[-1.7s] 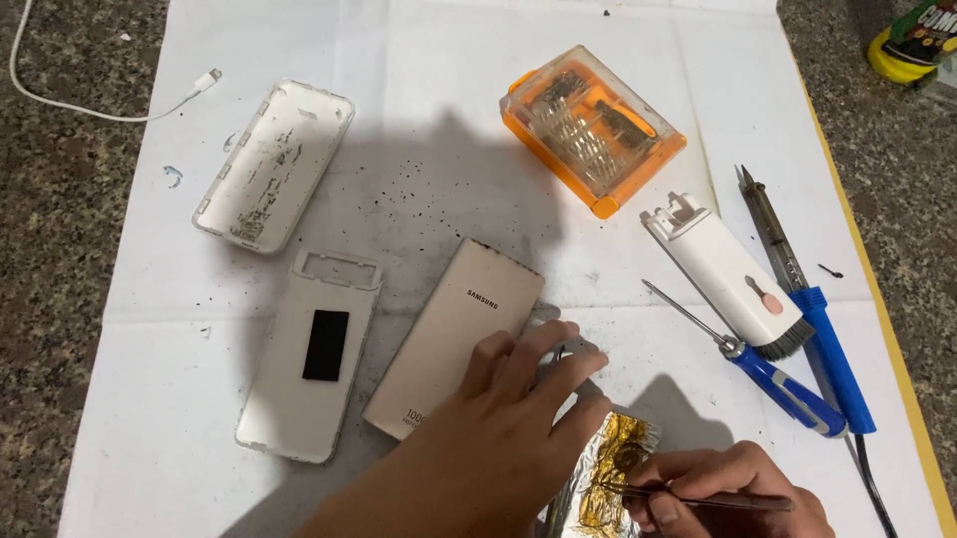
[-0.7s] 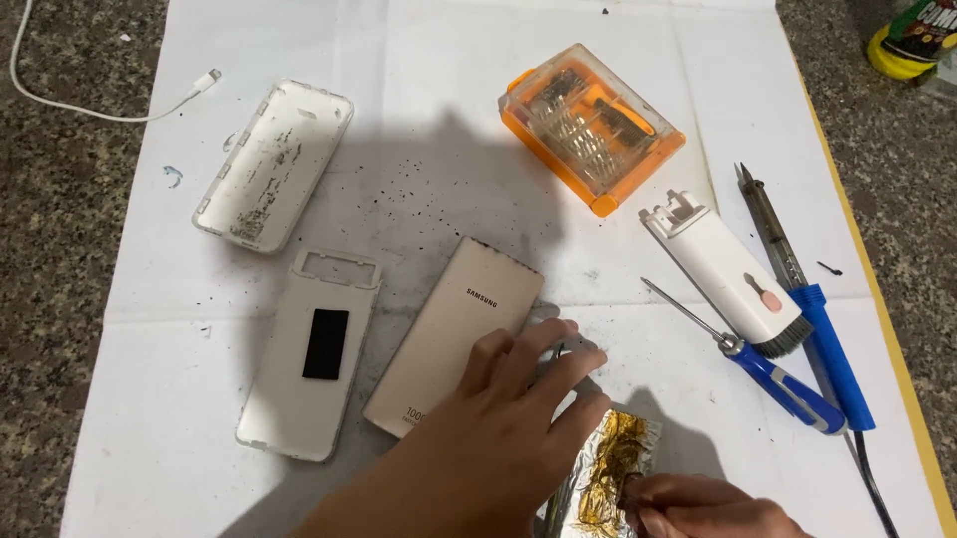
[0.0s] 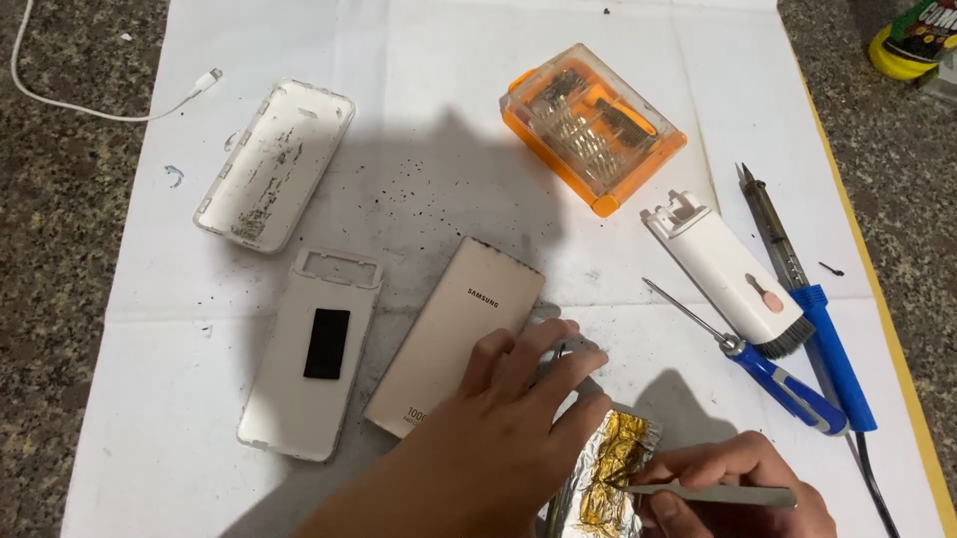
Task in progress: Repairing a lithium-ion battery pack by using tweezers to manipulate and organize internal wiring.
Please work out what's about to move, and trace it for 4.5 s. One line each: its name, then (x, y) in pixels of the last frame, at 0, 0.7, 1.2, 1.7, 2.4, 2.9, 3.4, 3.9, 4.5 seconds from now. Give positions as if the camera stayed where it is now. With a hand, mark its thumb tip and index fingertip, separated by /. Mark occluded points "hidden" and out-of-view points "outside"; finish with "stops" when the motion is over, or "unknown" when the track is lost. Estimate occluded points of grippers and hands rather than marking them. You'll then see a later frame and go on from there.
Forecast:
metal tweezers: (709, 493) (702, 494) (707, 505) (705, 503) (683, 513) (672, 515) (658, 513) stops
left hand: (556, 446)/(586, 408) (552, 445)/(585, 410) (549, 440)/(586, 406) (544, 453)/(588, 404) (554, 452)/(587, 403) (542, 454)/(586, 406) stops
right hand: (645, 486)/(680, 490) (643, 488)/(675, 491) (650, 489)/(685, 498) (643, 485)/(676, 492) (634, 498)/(664, 519) (639, 511)/outside (637, 512)/outside (641, 512)/(659, 536) (638, 509)/(679, 537)

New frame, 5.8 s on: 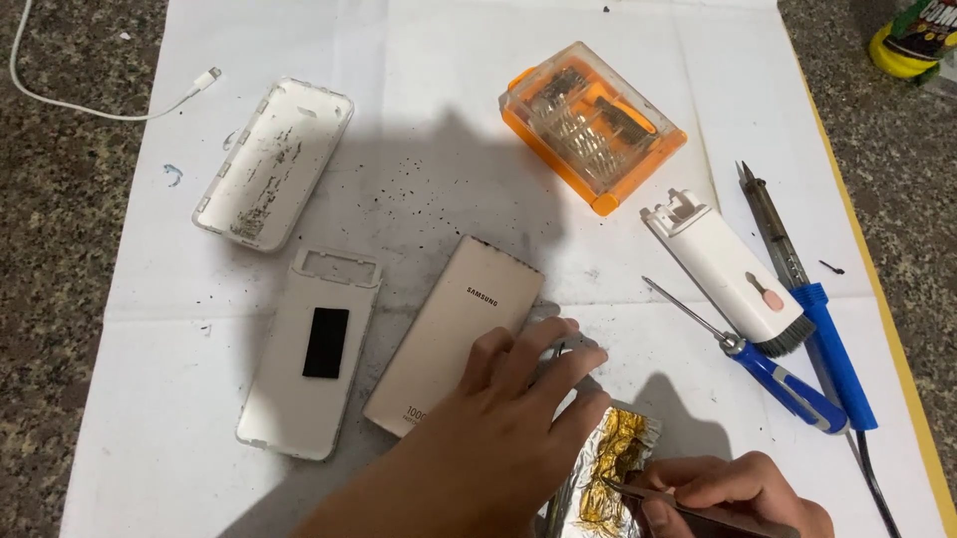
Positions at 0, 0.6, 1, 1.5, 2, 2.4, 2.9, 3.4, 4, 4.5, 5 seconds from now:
metal tweezers: (700, 508) (701, 502) (707, 499) (706, 501) (689, 509) (643, 510) (648, 512) (665, 514) (657, 511) (644, 512) (641, 514)
left hand: (538, 457)/(589, 404) (540, 450)/(590, 403) (540, 450)/(590, 403) (542, 445)/(589, 403) (544, 447)/(587, 404) (547, 447)/(587, 403) (548, 444)/(588, 403) (542, 449)/(587, 403) (542, 452)/(588, 404) (552, 446)/(585, 400) (556, 441)/(585, 405)
right hand: (641, 492)/(676, 505) (639, 486)/(677, 490) (645, 490)/(678, 489) (635, 487)/(676, 499) (634, 495)/(678, 511) (627, 509)/(619, 514) (637, 528)/(627, 509) (634, 517)/(629, 528) (631, 510)/(625, 522) (625, 529)/(613, 519) (628, 522)/(617, 510)

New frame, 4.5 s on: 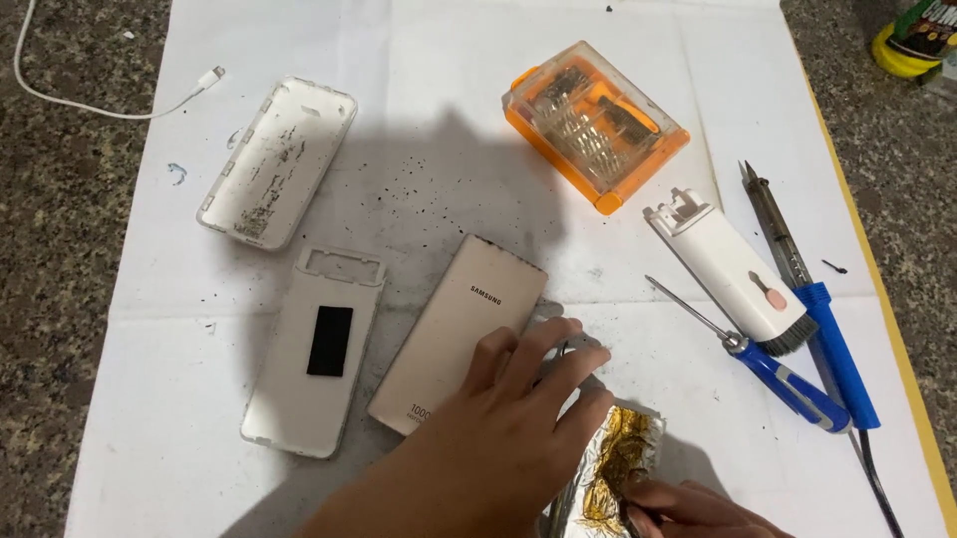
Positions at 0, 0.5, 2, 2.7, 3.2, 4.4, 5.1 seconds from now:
right hand: (627, 528)/(616, 518) (630, 521)/(619, 509) (629, 520)/(623, 517) (634, 526)/(636, 510) (632, 515)/(625, 521) (631, 526)/(619, 507) (635, 516)/(630, 513)

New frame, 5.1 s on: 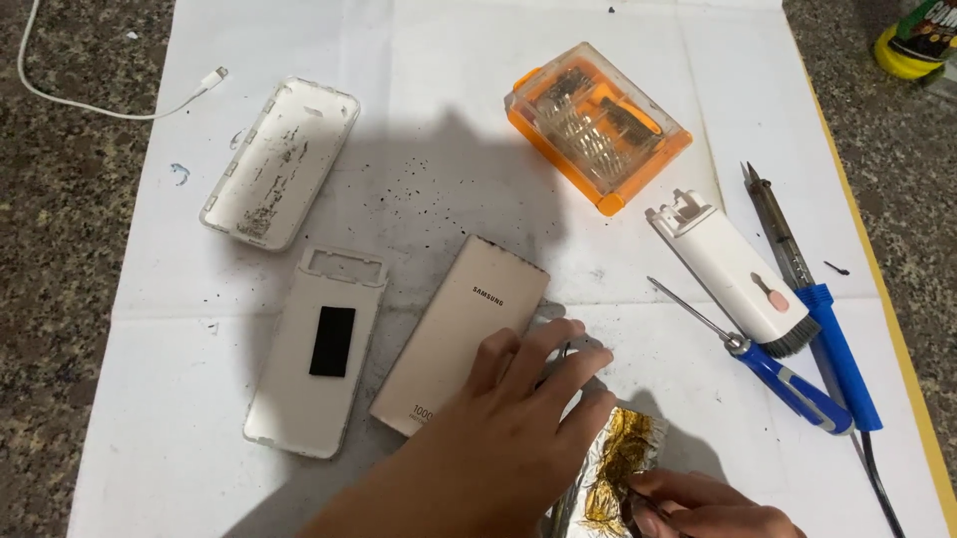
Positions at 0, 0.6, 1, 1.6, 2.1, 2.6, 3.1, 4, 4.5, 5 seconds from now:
metal tweezers: (652, 508) (651, 507) (643, 506) (634, 511) (645, 509) (645, 508) (641, 511) (650, 508) (635, 522) (628, 524)
right hand: (635, 516)/(630, 513) (631, 513)/(627, 517) (625, 508)/(625, 515) (615, 523)/(608, 494) (633, 520)/(636, 516) (626, 515)/(626, 518) (621, 524)/(612, 497) (631, 514)/(636, 534) (623, 522)/(623, 523) (617, 524)/(623, 505)

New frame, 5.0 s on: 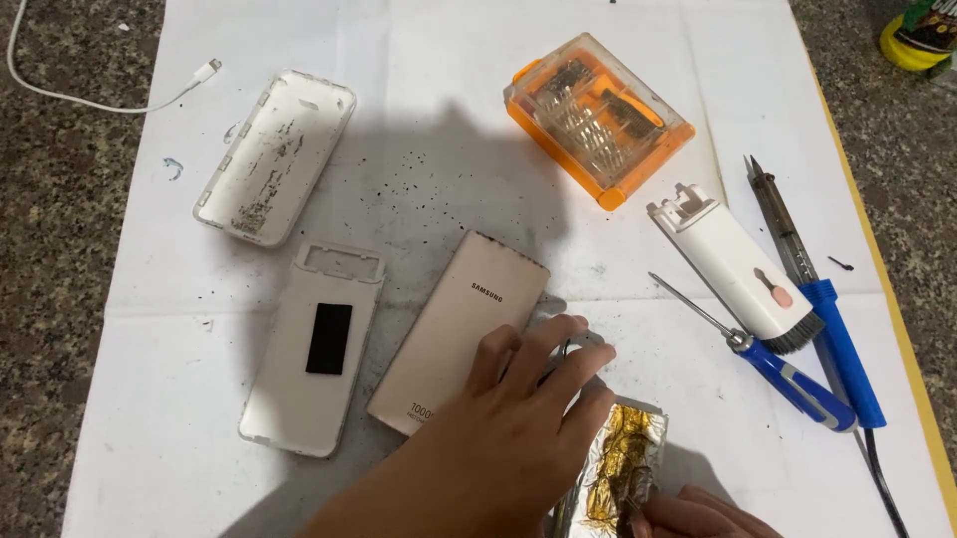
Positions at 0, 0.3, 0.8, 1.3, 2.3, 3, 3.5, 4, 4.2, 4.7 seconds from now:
metal tweezers: (628, 522) (627, 522) (627, 523) (636, 520) (674, 514) (634, 504) (647, 505) (668, 517) stops
right hand: (617, 521)/(622, 503) (610, 520)/(615, 509) (609, 513)/(610, 509) (631, 529)/(632, 534) (631, 506)/(649, 508) (628, 537)/(635, 536) (631, 528)/(631, 520) (626, 517)/(640, 517) (624, 511)/(640, 515) (621, 508)/(637, 513)

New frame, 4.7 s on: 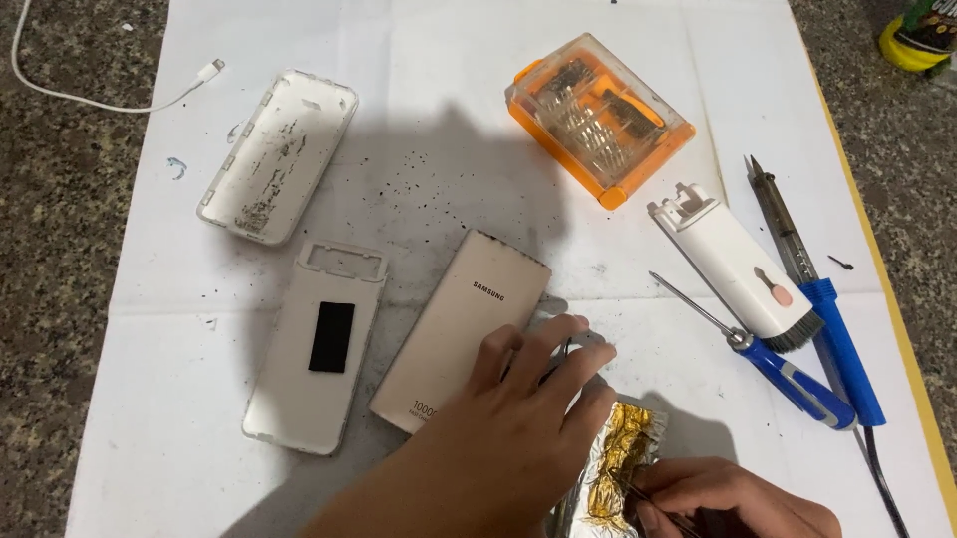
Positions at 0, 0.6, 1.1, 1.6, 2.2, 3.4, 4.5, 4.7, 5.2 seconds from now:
metal tweezers: (668, 513) (641, 504) (668, 514) (669, 514) (681, 515) (659, 512) (669, 517) (648, 510) (640, 512)
right hand: (623, 506)/(639, 511) (628, 514)/(636, 527) (631, 520)/(646, 518) (631, 514)/(649, 525) (634, 517)/(661, 522) (627, 515)/(653, 531) (625, 508)/(651, 530) (625, 514)/(642, 530) (627, 517)/(625, 520)

